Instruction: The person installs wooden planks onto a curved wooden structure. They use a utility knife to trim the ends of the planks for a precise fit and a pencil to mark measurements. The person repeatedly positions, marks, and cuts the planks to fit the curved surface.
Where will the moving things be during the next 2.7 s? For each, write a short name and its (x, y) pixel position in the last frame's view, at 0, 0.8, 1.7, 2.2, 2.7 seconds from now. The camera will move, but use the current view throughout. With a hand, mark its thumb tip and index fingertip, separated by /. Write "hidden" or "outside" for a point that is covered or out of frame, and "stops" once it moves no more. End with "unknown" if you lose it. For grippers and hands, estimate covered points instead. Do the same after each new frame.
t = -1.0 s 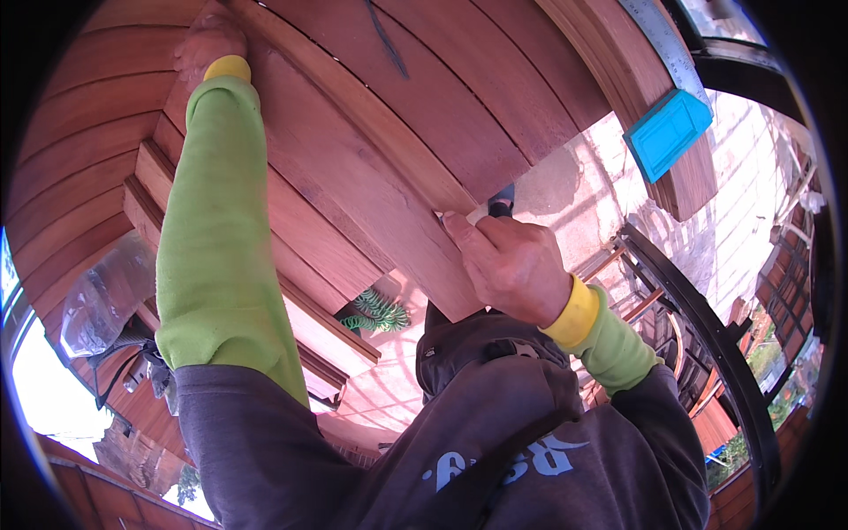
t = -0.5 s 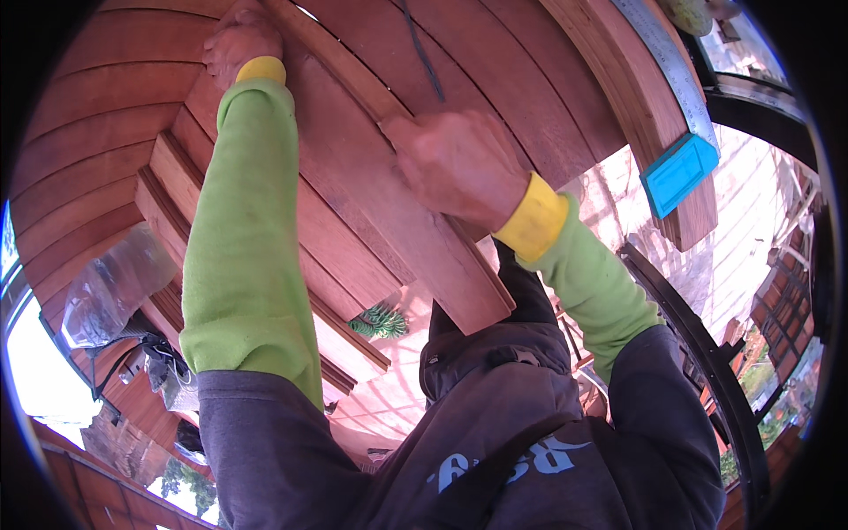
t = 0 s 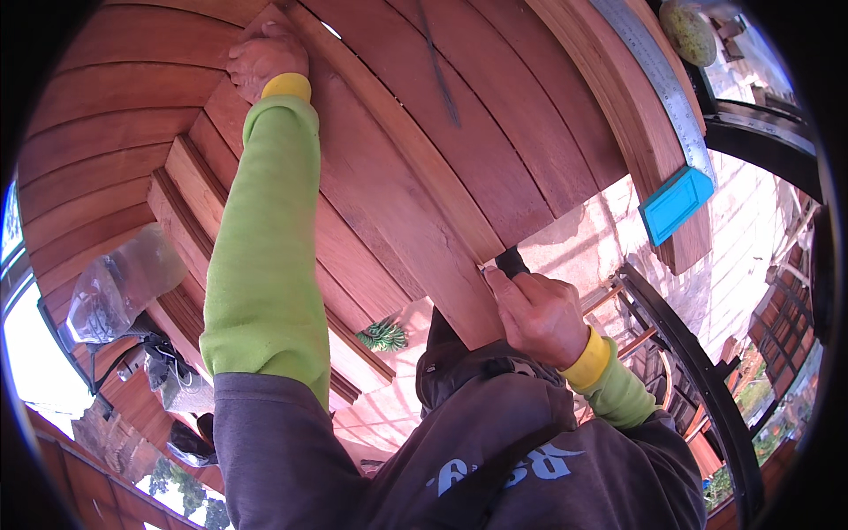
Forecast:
small blue marking pencil: (482, 269) hidden hidden (321, 26) hidden
right hand: (509, 299)/(494, 270) (289, 13)/(306, 4) (320, 6)/(323, 11) (335, 18)/(336, 22) (340, 27)/(338, 31)

